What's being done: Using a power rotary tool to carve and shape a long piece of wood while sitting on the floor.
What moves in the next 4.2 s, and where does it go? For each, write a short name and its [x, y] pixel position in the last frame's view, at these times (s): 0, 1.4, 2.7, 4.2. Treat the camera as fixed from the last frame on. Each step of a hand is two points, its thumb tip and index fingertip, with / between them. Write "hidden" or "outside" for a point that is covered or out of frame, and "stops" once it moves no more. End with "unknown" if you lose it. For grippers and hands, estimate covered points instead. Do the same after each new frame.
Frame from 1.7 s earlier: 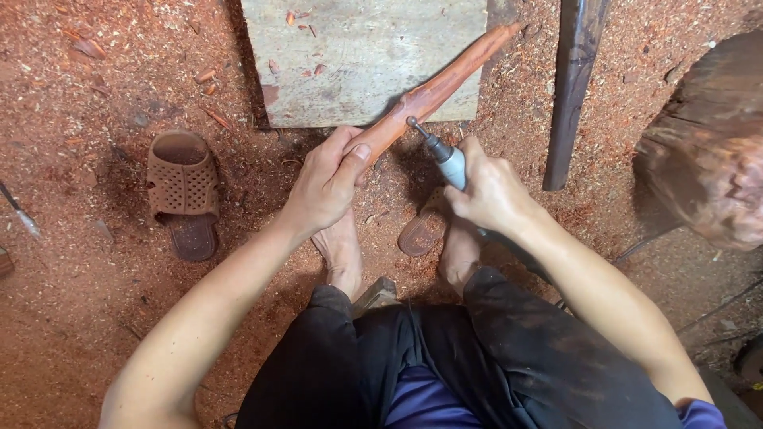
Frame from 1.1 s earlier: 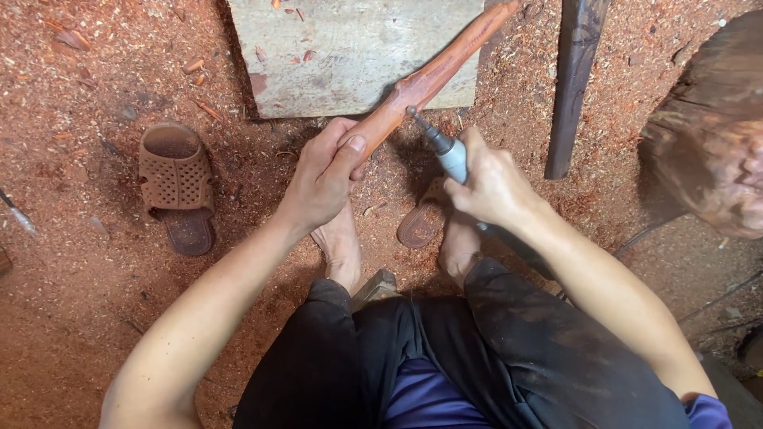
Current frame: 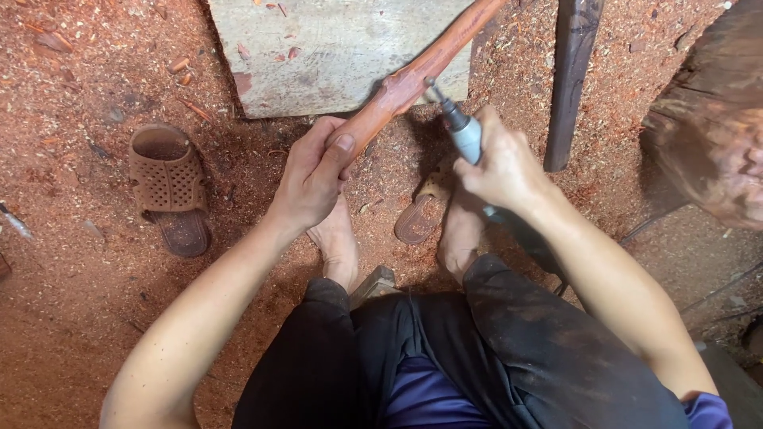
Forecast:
light blue and black power rotary tool: [470, 144] [479, 134] [469, 142] [449, 158]
left hand: [345, 137]/[360, 143] [347, 148]/[357, 135] [338, 154]/[351, 140] [347, 165]/[350, 138]
right hand: [455, 164]/[467, 128] [466, 152]/[479, 115] [455, 162]/[467, 123] [444, 173]/[450, 139]

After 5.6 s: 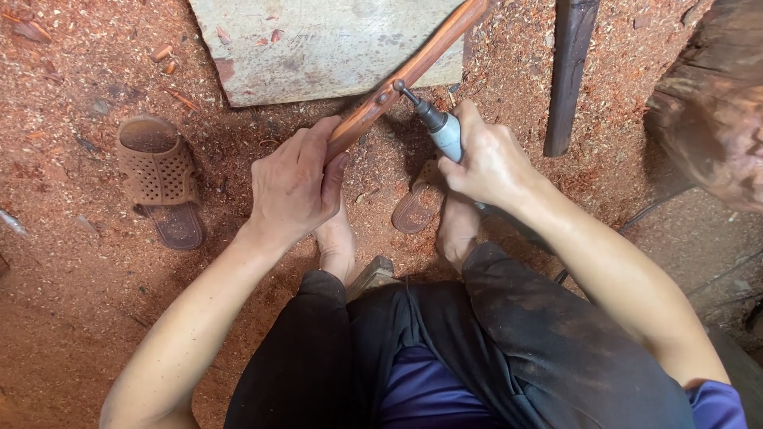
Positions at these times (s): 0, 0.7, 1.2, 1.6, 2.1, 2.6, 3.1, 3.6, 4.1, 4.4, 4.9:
light blue and black power rotary tool: [451, 142] [448, 144] [449, 143] [448, 147] [449, 145] [449, 141] [447, 140] [450, 137] [461, 125] [516, 92] [444, 150]
left hand: [345, 157]/[337, 120] [344, 152]/[334, 112] [342, 144]/[336, 106] [339, 141]/[330, 103] [340, 145]/[329, 107] [339, 152]/[329, 116] [342, 154]/[335, 125] [342, 153]/[337, 125] [342, 155]/[337, 130] [335, 151]/[331, 136] [350, 161]/[342, 125]
right hand: [445, 160]/[454, 123] [445, 161]/[453, 123] [445, 161]/[454, 124] [444, 162]/[452, 127] [446, 161]/[454, 126] [445, 158]/[454, 120] [442, 159]/[451, 121] [446, 157]/[455, 119] [453, 146]/[465, 105] [513, 111]/[523, 70] [441, 168]/[448, 132]

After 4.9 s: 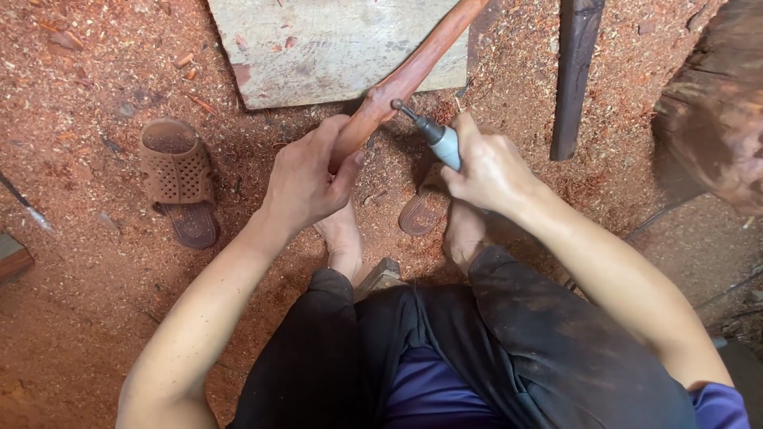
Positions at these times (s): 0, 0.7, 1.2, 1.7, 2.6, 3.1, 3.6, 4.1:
light blue and black power rotary tool: [449, 151] [453, 144] [446, 155] [444, 159] [446, 163] [463, 161] [443, 163] [442, 159]
left hand: [358, 159]/[351, 124] [357, 159]/[356, 132] [357, 161]/[357, 134] [361, 167]/[350, 126] [357, 166]/[345, 125] [356, 155]/[339, 126] [350, 151]/[344, 120] [350, 147]/[346, 118]
right hand: [447, 169]/[454, 133] [447, 164]/[457, 127] [444, 173]/[452, 137] [441, 174]/[447, 137] [440, 183]/[448, 147] [441, 173]/[456, 140] [433, 182]/[441, 147] [434, 178]/[443, 144]

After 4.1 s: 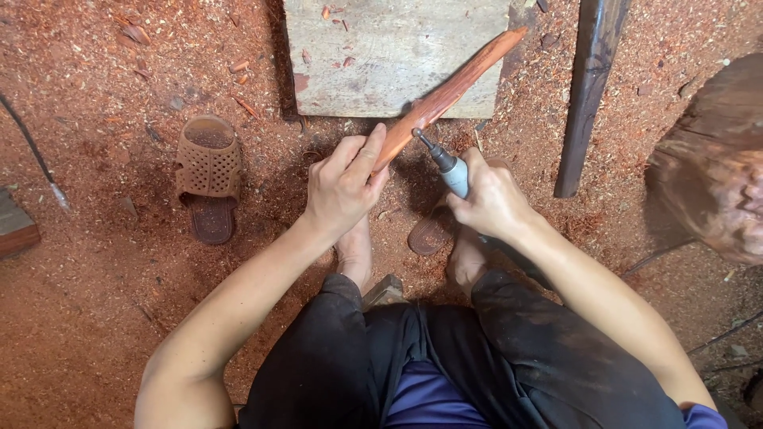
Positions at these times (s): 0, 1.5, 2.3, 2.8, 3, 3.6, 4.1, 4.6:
light blue and black power rotary tool: [458, 180] [459, 177] [466, 165] [466, 162] [465, 165] [484, 147] [475, 156] [482, 148]
right hand: [450, 196]/[460, 167] [451, 193]/[459, 163] [456, 182]/[466, 152] [454, 182]/[466, 150] [456, 184]/[465, 154] [470, 165]/[484, 134] [465, 176]/[475, 143] [472, 168]/[484, 135]

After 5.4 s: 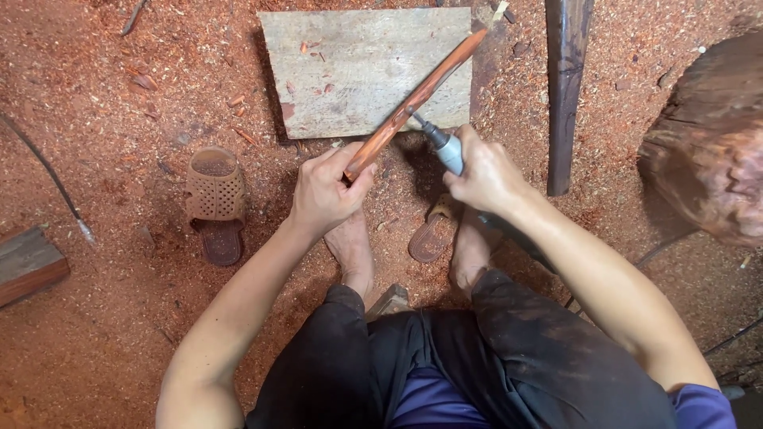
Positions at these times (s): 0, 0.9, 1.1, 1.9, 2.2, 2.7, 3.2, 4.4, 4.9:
reddish-brown carved wooden stick: [412, 104] [413, 103] [412, 102] [411, 104] [412, 104] [410, 111] [405, 114] [402, 116] [398, 115]
light blue and black power rotary tool: [453, 157] [451, 158] [446, 165] [453, 157] [444, 164] [484, 139] [465, 164] [448, 161] [446, 162]
left hand: [370, 169]/[370, 147] [371, 169]/[371, 153] [371, 167]/[370, 154] [372, 172]/[366, 167] [374, 171]/[369, 167] [368, 177]/[368, 149] [362, 163]/[356, 139] [362, 171]/[357, 160] [359, 167]/[358, 165]
right hand: [448, 178]/[455, 145] [443, 181]/[452, 149] [442, 184]/[448, 153] [446, 179]/[454, 147] [440, 184]/[446, 152] [471, 159]/[485, 129] [457, 184]/[466, 154] [444, 179]/[452, 153] [442, 180]/[450, 152]

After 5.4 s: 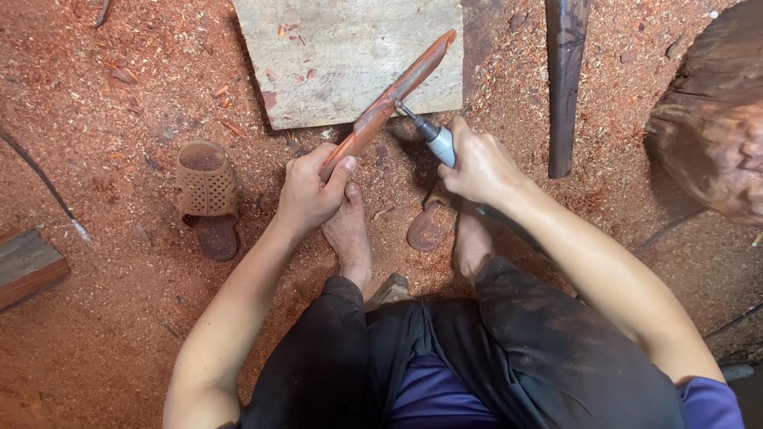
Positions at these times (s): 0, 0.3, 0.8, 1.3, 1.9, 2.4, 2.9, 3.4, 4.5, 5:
reddish-brown carved wooden stick: [385, 105] [384, 105] [385, 105] [384, 107] [386, 109] [391, 109] [394, 109] [394, 109] [396, 116] [397, 118]
light blue and black power rotary tool: [444, 149] [447, 146] [451, 145] [471, 128] [475, 123] [470, 131] [460, 139] [452, 147] [494, 120] [449, 169]
left hand: [349, 162]/[349, 165] [348, 163]/[349, 170] [349, 163]/[346, 174] [346, 164]/[343, 176] [349, 164]/[346, 172] [352, 169]/[345, 166] [351, 173]/[341, 161] [353, 173]/[342, 162] [354, 176]/[338, 157] [355, 175]/[341, 152]
right hand: [442, 168]/[449, 139] [443, 165]/[452, 135] [445, 164]/[454, 133] [462, 151]/[475, 120] [466, 146]/[479, 117] [463, 153]/[475, 122] [456, 161]/[465, 130] [449, 167]/[458, 136] [483, 143]/[499, 112] [446, 188]/[452, 159]

